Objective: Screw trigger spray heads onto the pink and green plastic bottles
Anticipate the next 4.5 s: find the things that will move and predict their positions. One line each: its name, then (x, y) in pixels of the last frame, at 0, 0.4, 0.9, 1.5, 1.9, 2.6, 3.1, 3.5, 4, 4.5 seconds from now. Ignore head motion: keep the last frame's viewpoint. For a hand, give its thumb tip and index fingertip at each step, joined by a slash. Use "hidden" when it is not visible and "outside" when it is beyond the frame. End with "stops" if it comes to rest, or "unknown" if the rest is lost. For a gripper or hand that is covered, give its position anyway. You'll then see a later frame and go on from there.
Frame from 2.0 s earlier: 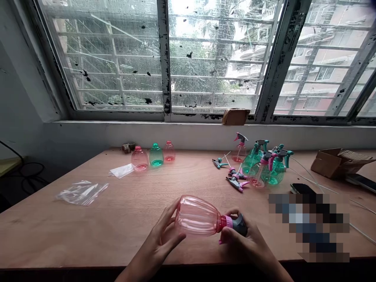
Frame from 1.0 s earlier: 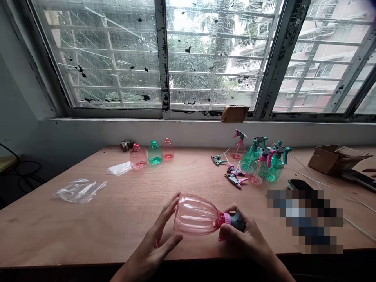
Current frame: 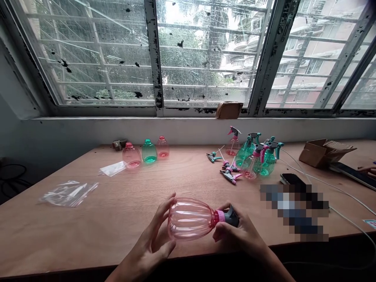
pink spray bottle with pink and grey trigger head: (194, 219) (192, 217) (190, 228) (193, 227) (198, 238) (284, 173) (270, 172) (268, 172) stops
green plastic bottle: (149, 153) (149, 153) (149, 153) (149, 153) (149, 153) (149, 153) (149, 153) (149, 153) (146, 151) (156, 161)
left hand: (175, 239)/(173, 200) (179, 236)/(173, 197) (180, 252)/(179, 206) (185, 255)/(175, 203) outside/(189, 215) (189, 258)/(194, 227) (190, 257)/(197, 231) (190, 255)/(196, 229) (169, 156)/(168, 148) (160, 156)/(160, 151)
right hand: (214, 223)/(219, 217) (212, 227)/(217, 217) (215, 230)/(216, 220) (221, 223)/(217, 214) outside/(214, 232) (283, 164)/(287, 166) (272, 163)/(278, 163) (268, 165)/(272, 163) (252, 185)/(275, 170) (228, 186)/(231, 171)

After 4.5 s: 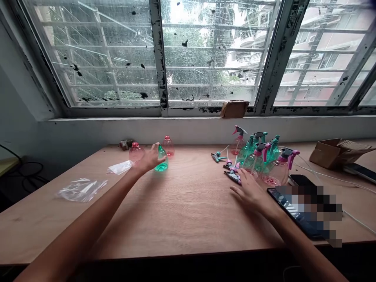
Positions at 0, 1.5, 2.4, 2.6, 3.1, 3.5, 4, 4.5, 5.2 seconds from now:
green plastic bottle: (160, 160) (174, 214) (176, 216) (180, 222) (186, 217) (189, 224) (192, 221) stops
teal and grey trigger spray head: (217, 157) (202, 182) (236, 210) (230, 215) (230, 213) (234, 224) (236, 221) stops
left hand: (165, 155)/(164, 150) (180, 227)/(173, 197) (179, 230)/(170, 197) (182, 233)/(172, 198) (186, 225)/(178, 199) (190, 239)/(180, 199) (189, 241)/(178, 196) (190, 244)/(182, 197) (189, 244)/(179, 195)
right hand: (232, 186)/(236, 170) (205, 194)/(199, 179) (239, 204)/(230, 207) (231, 207)/(223, 211) (228, 209)/(217, 203) (222, 233)/(218, 218) (222, 221)/(220, 216) stops

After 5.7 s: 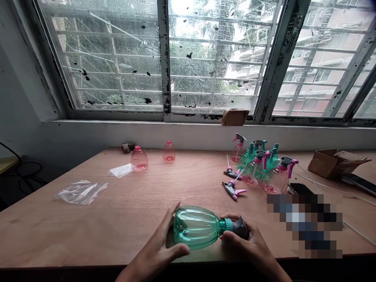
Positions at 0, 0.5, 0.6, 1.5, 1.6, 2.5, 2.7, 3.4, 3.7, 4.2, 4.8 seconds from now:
left hand: (189, 247)/(181, 203) (190, 250)/(180, 201) (189, 246)/(182, 203) (185, 239)/(180, 202) (186, 239)/(181, 203) (187, 241)/(180, 202) (188, 242)/(179, 200) (187, 242)/(181, 204) (191, 250)/(181, 202) (188, 250)/(181, 204) (189, 254)/(180, 202)

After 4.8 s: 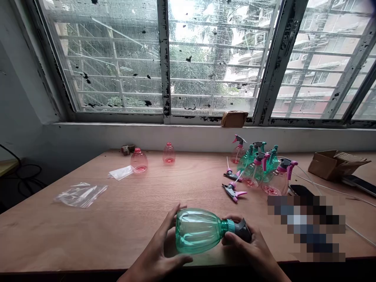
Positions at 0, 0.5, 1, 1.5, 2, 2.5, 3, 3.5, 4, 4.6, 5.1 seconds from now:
left hand: (189, 258)/(180, 205) (188, 257)/(182, 207) (187, 261)/(180, 208) (190, 258)/(182, 206) (187, 251)/(182, 209) (189, 257)/(179, 203) (189, 252)/(180, 206) (185, 245)/(181, 208) (190, 254)/(182, 207) (189, 254)/(180, 204) (183, 239)/(179, 206)

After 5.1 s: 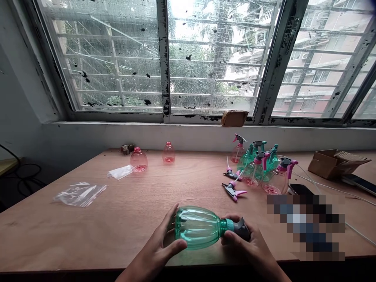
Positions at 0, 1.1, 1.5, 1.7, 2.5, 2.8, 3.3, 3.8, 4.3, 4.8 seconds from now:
left hand: (183, 238)/(179, 205) (189, 254)/(185, 205) (189, 254)/(178, 204) (188, 255)/(181, 206) (189, 257)/(178, 202) (189, 252)/(180, 204) (189, 249)/(180, 204) (190, 247)/(182, 204) (190, 253)/(182, 206) (190, 249)/(182, 206)

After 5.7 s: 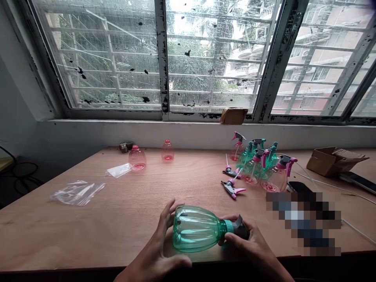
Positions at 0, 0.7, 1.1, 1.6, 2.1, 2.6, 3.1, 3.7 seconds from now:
green plastic bottle: (196, 229) (197, 225) (197, 227) (199, 228) (197, 234) (200, 238) (203, 244) (265, 182)
teal and grey trigger spray head: (239, 228) (239, 229) (239, 230) (239, 228) (239, 232) (238, 230) (261, 195) (279, 167)
left hand: (189, 260)/(175, 202) (186, 250)/(181, 206) (186, 245)/(182, 206) (189, 252)/(182, 205) (189, 262)/(184, 208) (194, 274)/(185, 212) outside/(191, 217) (193, 266)/(199, 234)
right hand: (226, 235)/(221, 225) (223, 235)/(220, 227) (224, 235)/(221, 228) (225, 233)/(222, 226) (228, 236)/(220, 227) (227, 221)/(222, 227) unknown

